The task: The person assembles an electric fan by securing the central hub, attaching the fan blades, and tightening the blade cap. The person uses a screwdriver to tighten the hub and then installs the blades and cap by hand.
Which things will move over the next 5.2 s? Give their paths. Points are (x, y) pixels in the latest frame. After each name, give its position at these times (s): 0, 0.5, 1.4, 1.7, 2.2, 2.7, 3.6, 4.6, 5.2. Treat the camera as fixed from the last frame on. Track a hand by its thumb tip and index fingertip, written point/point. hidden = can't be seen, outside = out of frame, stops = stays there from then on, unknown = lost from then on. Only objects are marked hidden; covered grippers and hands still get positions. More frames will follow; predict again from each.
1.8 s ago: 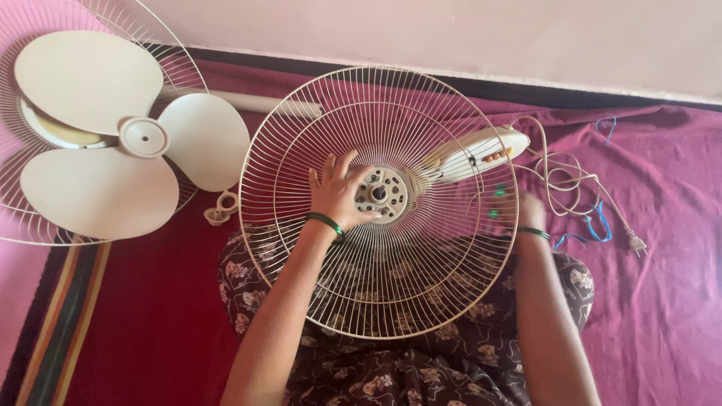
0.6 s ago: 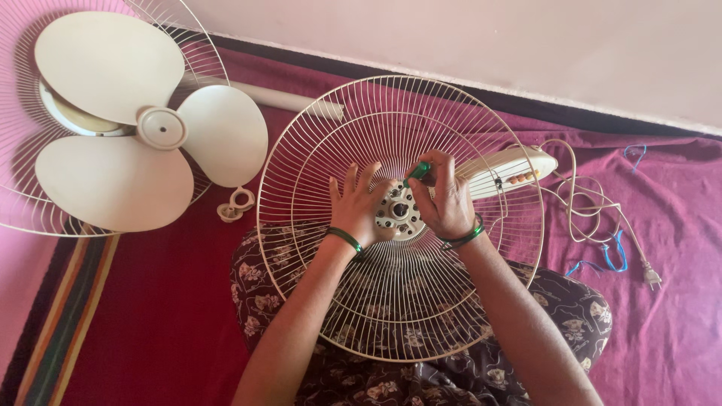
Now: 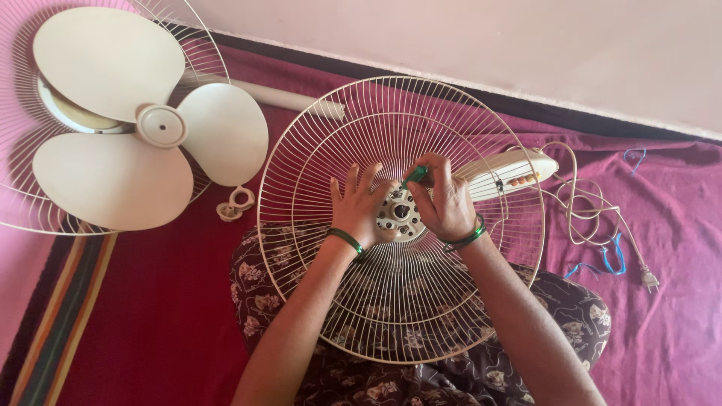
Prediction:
green-handled screwdriver: (414, 177) (414, 181) (410, 182) (403, 186) hidden hidden (410, 179) (414, 180) (401, 205)
right hand: (413, 179)/(422, 160) (414, 185)/(420, 168) (411, 184)/(411, 170) (400, 188)/(408, 182) (396, 179)/(415, 179) (403, 186)/(405, 177) (405, 176)/(423, 168) (403, 187)/(414, 173) (400, 205)/(404, 202)

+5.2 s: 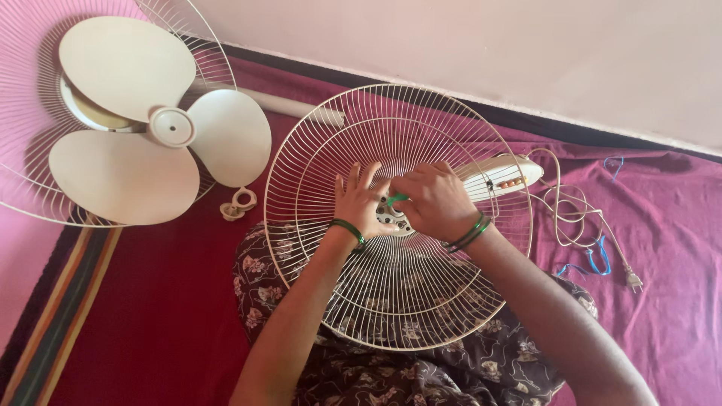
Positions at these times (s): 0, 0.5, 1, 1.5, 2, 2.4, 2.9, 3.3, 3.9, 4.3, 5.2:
green-handled screwdriver: (396, 200) (393, 202) (392, 202) (393, 201) (389, 201) (403, 201) (423, 201) (418, 218) (413, 215) (407, 211) (432, 196)
right hand: (395, 200)/(399, 197) (392, 206)/(395, 197) (391, 205)/(394, 196) (393, 205)/(394, 196) (385, 206)/(387, 191) (375, 200)/(397, 191) (419, 202)/(429, 196) (416, 223)/(420, 212) (407, 222)/(419, 212) (404, 211)/(427, 207) (432, 199)/(435, 190)

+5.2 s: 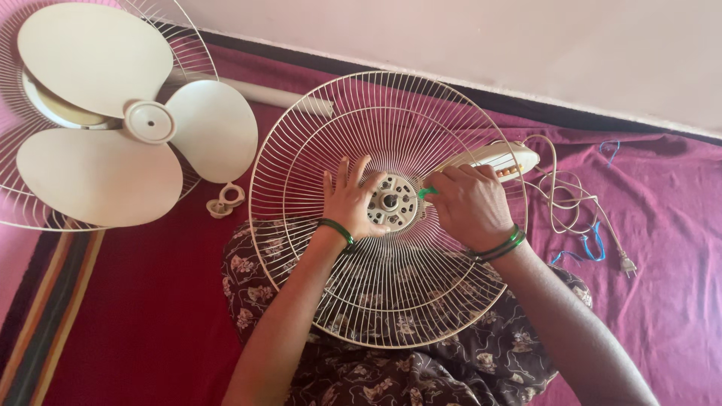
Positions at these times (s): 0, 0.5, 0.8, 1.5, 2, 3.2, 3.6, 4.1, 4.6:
green-handled screwdriver: (426, 192) (421, 192) (421, 191) (420, 191) (418, 192) (444, 181) (439, 174) (424, 176) (412, 177)
right hand: (427, 195)/(429, 186) (421, 196)/(424, 186) (419, 194)/(423, 186) (419, 195)/(422, 186) (419, 195)/(422, 187) (447, 174)/(452, 171) (440, 174)/(443, 168) (418, 177)/(424, 170) (406, 176)/(411, 171)

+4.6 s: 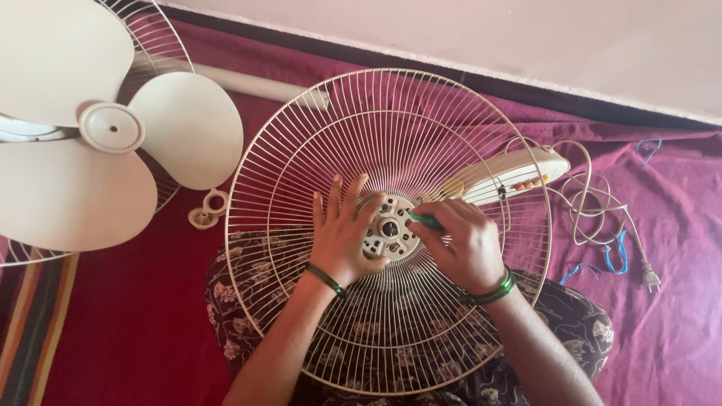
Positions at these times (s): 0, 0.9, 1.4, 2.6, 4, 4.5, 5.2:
green-handled screwdriver: (421, 220) (401, 205) (392, 203) (383, 225) (440, 254) (427, 260) (415, 254)
left hand: (383, 267)/(380, 197) (385, 265)/(382, 197) (385, 265)/(383, 198) (390, 262)/(370, 179) (384, 267)/(374, 188) stops
right hand: (413, 220)/(420, 211) (396, 205)/(402, 198) (385, 208)/(401, 198) (385, 228)/(390, 220) (438, 255)/(442, 243) (426, 264)/(429, 253) (408, 259)/(427, 252)

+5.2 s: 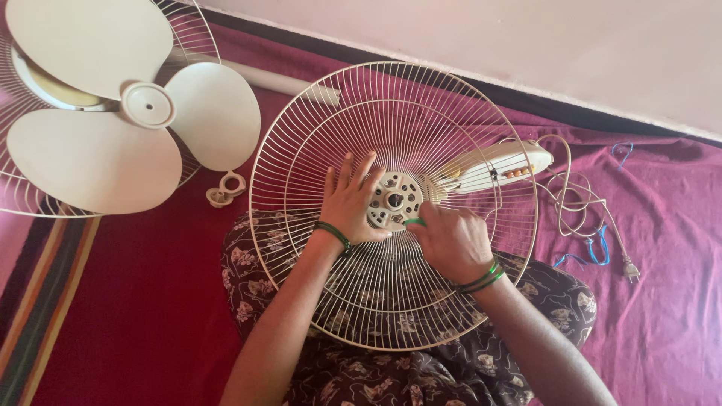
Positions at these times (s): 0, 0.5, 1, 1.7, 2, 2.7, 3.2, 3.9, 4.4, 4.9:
green-handled screwdriver: (414, 222) (425, 220) (440, 210) (406, 219) (386, 222) hidden hidden (559, 209) (518, 222) (489, 212)
right hand: (408, 224)/(425, 222) (417, 214)/(436, 218) (443, 207)/(451, 201) (405, 221)/(410, 214) (392, 221)/(390, 218) (383, 220)/(394, 214) (405, 215)/(410, 218) (568, 219)/(565, 204) (535, 213)/(521, 212) (438, 203)/(440, 166)

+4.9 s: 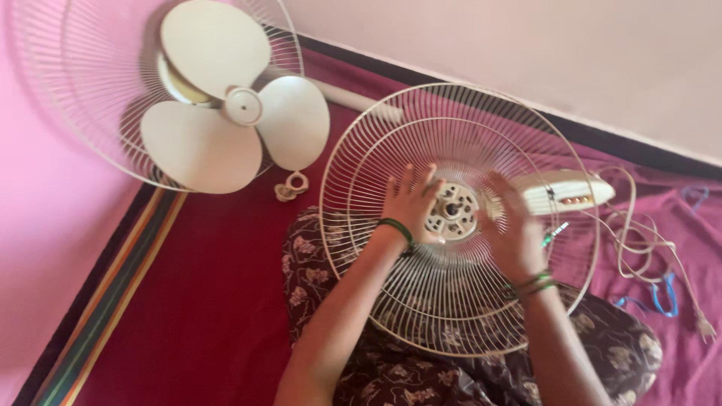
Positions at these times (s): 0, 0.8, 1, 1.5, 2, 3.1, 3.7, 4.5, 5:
white plastic ring nut: (297, 183) (298, 178) (289, 159) (446, 195) (448, 206) stops
left hand: (443, 246)/(441, 178) (305, 185)/(293, 169) (304, 159)/(288, 145) (451, 212)/(450, 163) (451, 223)/(456, 182) (445, 219)/(450, 189) (440, 220)/(449, 188) (446, 219)/(447, 191) (450, 233)/(450, 181)
right hand: (489, 213)/(495, 178) (422, 210)/(416, 188) (423, 211)/(417, 183) (484, 201)/(480, 175) (467, 208)/(471, 187) (458, 213)/(455, 192) (462, 212)/(463, 207) (460, 214)/(463, 216) (461, 217)/(463, 210)

